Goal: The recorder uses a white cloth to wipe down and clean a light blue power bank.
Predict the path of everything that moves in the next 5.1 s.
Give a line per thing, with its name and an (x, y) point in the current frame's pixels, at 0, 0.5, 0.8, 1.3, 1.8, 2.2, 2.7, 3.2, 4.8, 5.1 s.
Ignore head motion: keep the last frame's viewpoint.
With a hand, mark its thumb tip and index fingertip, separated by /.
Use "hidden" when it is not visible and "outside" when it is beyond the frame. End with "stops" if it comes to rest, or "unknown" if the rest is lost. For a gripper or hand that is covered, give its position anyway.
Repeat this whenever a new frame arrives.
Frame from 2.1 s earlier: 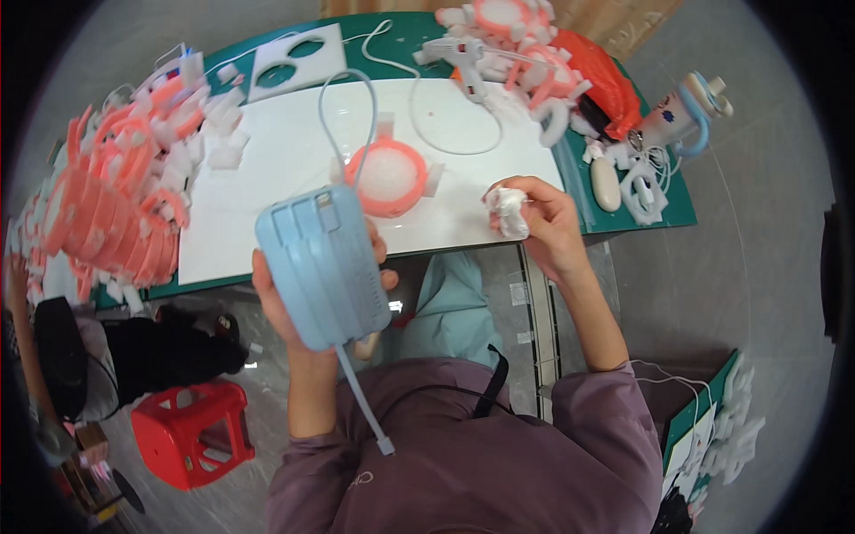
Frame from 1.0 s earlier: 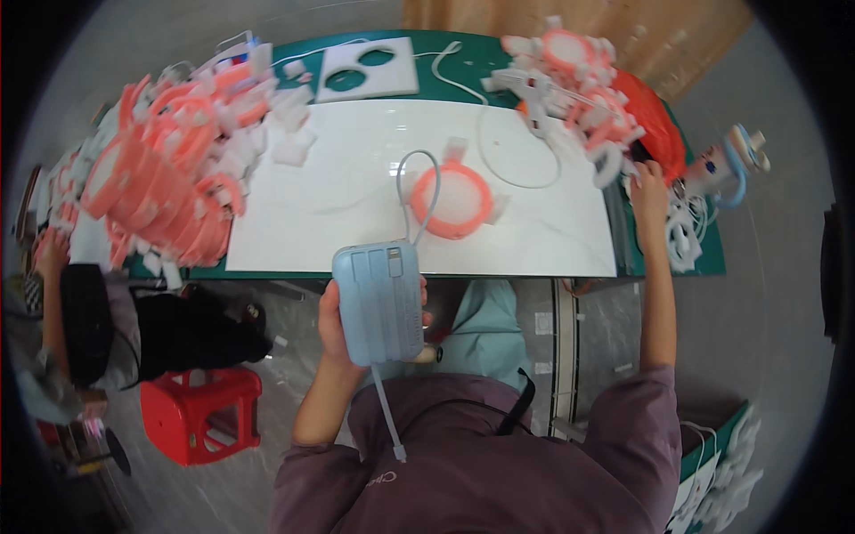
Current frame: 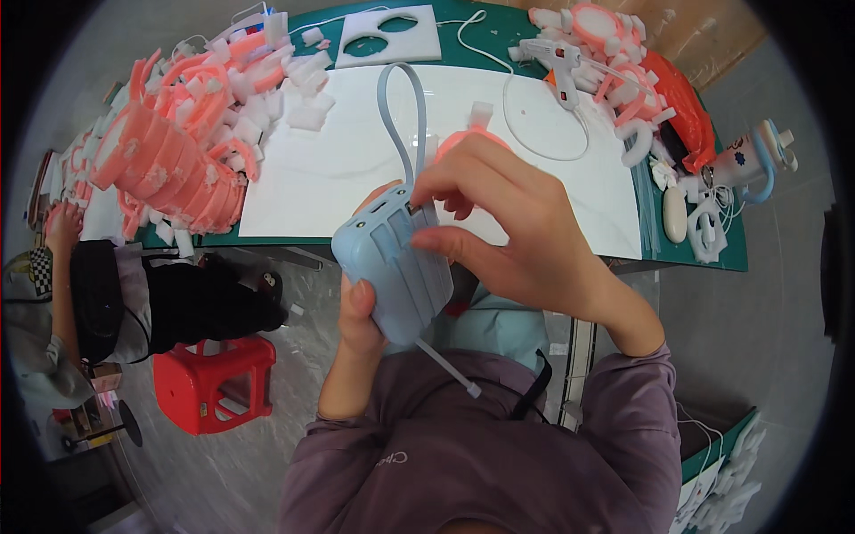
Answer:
light blue power bank: (394, 264) (359, 240) (317, 225) (310, 234) (289, 279) (278, 320) (350, 292) (378, 292) (380, 245) (392, 242)
white wiping cloth: hidden hidden hidden hidden hidden (221, 38) (481, 177) (458, 222) (498, 288) (537, 279)
left hand: (355, 284)/(391, 203) (273, 256)/(349, 175) (240, 245)/(301, 161) (223, 269)/(295, 164) (228, 321)/(279, 199) (229, 344)/(281, 225) (263, 299)/(348, 215) (294, 310)/(363, 223) (307, 231)/(392, 188) (324, 221)/(411, 186)
right hand: (424, 234)/(425, 196) (451, 286)/(465, 271) (493, 385)/(483, 350) (499, 394)/(482, 364) (429, 38)/outside unknown

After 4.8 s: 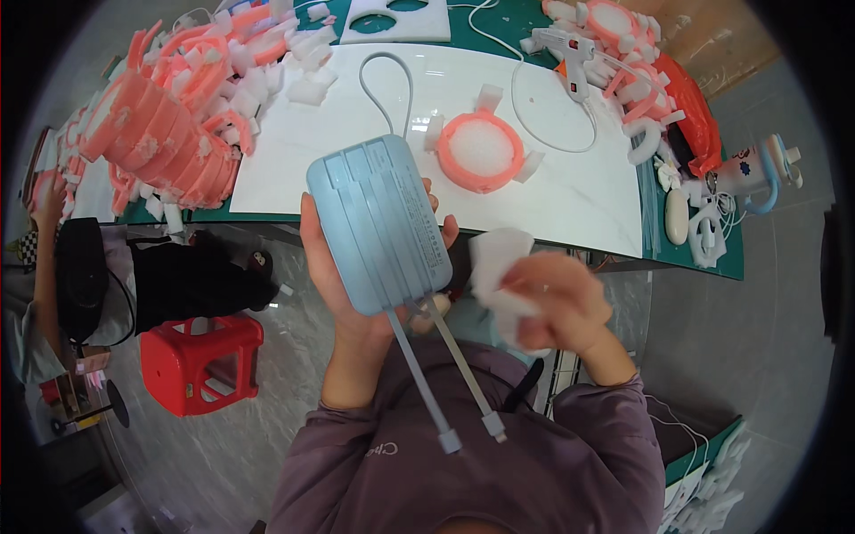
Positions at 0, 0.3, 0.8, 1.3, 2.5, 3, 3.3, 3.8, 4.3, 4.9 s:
light blue power bank: (379, 224) (393, 221) (401, 218) (408, 215) (410, 220) (416, 203) (417, 206) (408, 204) (413, 209) (376, 184)
white wiping cloth: (505, 278) (544, 271) (468, 251) (480, 258) (501, 260) (539, 237) (511, 265) (498, 267) (489, 293) (485, 320)
left hand: (302, 206)/(396, 164) (320, 196)/(416, 163) (336, 196)/(416, 167) (342, 190)/(421, 162) (344, 203)/(412, 165) (335, 182)/(416, 142) (332, 189)/(417, 144) (297, 215)/(386, 134) (305, 206)/(417, 137) (292, 174)/(374, 119)
right hand: (511, 303)/(513, 282) (552, 214)/(543, 174) (473, 290)/(465, 255) (483, 290)/(484, 276) (485, 279)/(505, 262) (535, 245)/(556, 218) (499, 283)/(508, 241) (492, 270)/(483, 232) (482, 290)/(511, 253) (487, 332)/(517, 300)

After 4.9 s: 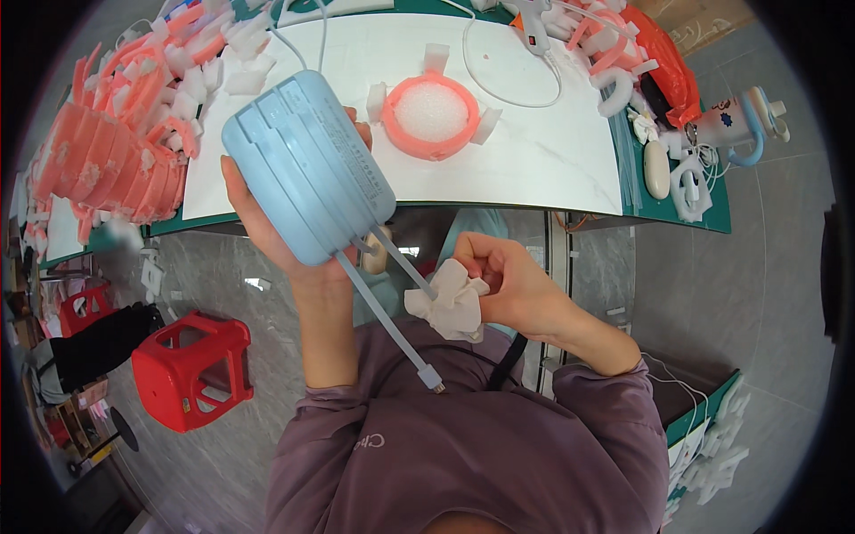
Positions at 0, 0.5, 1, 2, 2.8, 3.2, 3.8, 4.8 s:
light blue power bank: (309, 168) (311, 168) (305, 173) (342, 159) (335, 171) (302, 157) (333, 168) (390, 231)
white wiping cloth: (449, 300) (430, 317) (448, 245) (440, 241) (430, 255) (442, 301) (425, 272) (463, 152)
left hand: (218, 174)/(299, 99) (223, 169)/(313, 94) (212, 175)/(306, 95) (254, 158)/(326, 99) (241, 168)/(311, 104) (223, 156)/(290, 96) (238, 159)/(319, 98) (310, 249)/(390, 159)
right hand: (452, 314)/(482, 275) (436, 312)/(432, 275) (480, 222)/(463, 209) (424, 226)/(435, 195) (419, 235)/(440, 197) (439, 300)/(460, 258) (421, 253)/(444, 217) (458, 202)/(438, 160)

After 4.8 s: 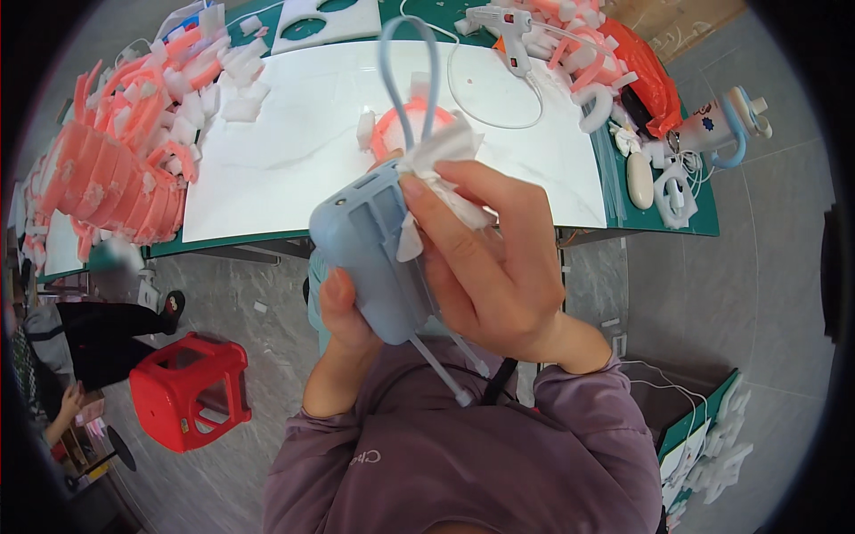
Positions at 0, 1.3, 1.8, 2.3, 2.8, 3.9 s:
light blue power bank: (378, 254) (358, 223) (438, 314) (419, 275) (407, 274) (413, 312)
white wiping cloth: (441, 180) (435, 260) (505, 286) (476, 262) (468, 251) (475, 276)
left hand: (306, 272)/(377, 187) (286, 228)/(368, 163) (477, 340)/(403, 235) (472, 346)/(356, 199) (444, 313)/(367, 202) (468, 365)/(362, 252)
right hand: (439, 225)/(417, 189) (468, 301)/(444, 277) (473, 328)/(479, 332) (471, 307)/(459, 294) (461, 320)/(471, 307) (454, 327)/(500, 342)

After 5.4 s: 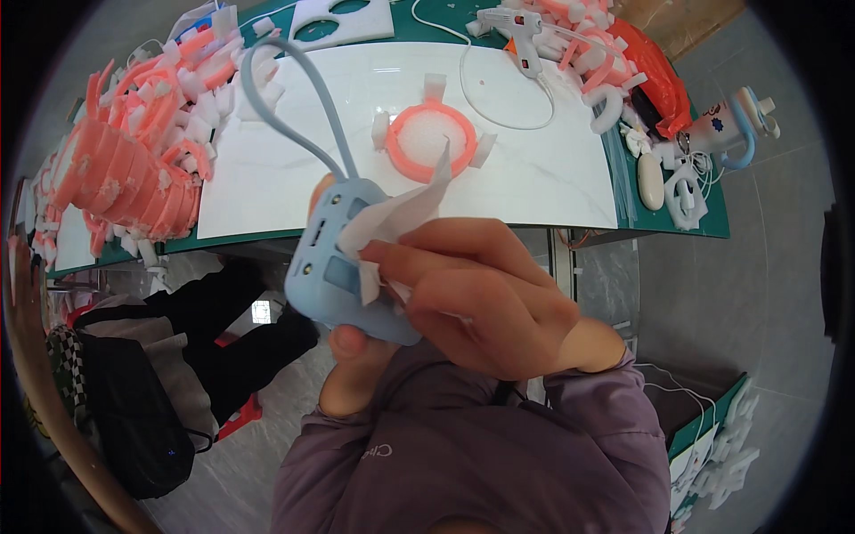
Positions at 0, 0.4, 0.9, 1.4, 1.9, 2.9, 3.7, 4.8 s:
light blue power bank: (350, 264) (347, 246) (343, 252) (329, 194) (333, 184) (352, 192) (405, 209) (422, 215)
white wiping cloth: (394, 220) (434, 275) (396, 192) (425, 223) (490, 205) hidden (492, 232) (497, 241)
left hand: (284, 332)/(357, 220) (261, 291)/(328, 183) (256, 282)/(318, 187) (256, 187)/(327, 139) (258, 176)/(316, 137) (276, 175)/(345, 138) (348, 182)/(427, 153) (344, 176)/(417, 154)
right hand: (416, 277)/(428, 283) (444, 312)/(445, 305) (423, 250)/(397, 229) (444, 272)/(435, 259) (532, 217)/(527, 173) (431, 278)/(419, 246) (436, 170)/(441, 173) (445, 177)/(448, 130)

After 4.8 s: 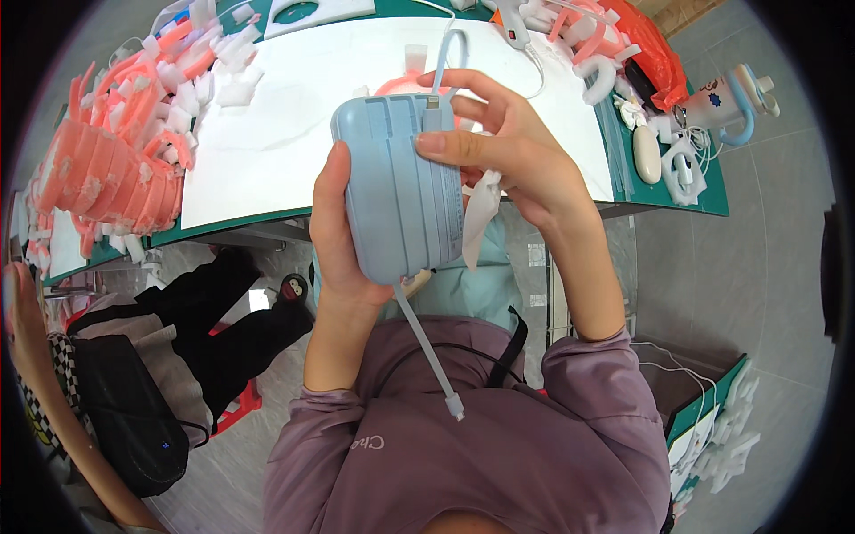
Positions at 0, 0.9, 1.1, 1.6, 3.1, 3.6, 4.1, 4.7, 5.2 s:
light blue power bank: (398, 187) (353, 180) (365, 196) (369, 201) (380, 225) (363, 177) (370, 173) (362, 162) (386, 171)
white wiping cloth: (481, 211) (557, 109) (418, 144) (425, 201) (533, 154) (440, 221) (422, 230) (443, 244) (409, 227)
left hand: (311, 150)/(391, 122) (268, 146)/(383, 106) (256, 167)/(363, 117) (266, 183)/(350, 127) (264, 193)/(397, 131) (268, 152)/(335, 114) (312, 150)/(379, 116) (285, 152)/(344, 116) (303, 172)/(358, 118)
right hand: (419, 143)/(424, 95) (544, 118)/(542, 84) (457, 157)/(434, 109) (448, 253)/(427, 215) (570, 154)/(540, 93) (446, 248)/(434, 210) (432, 251)/(426, 229) (446, 257)/(440, 219) (449, 259)/(420, 236)

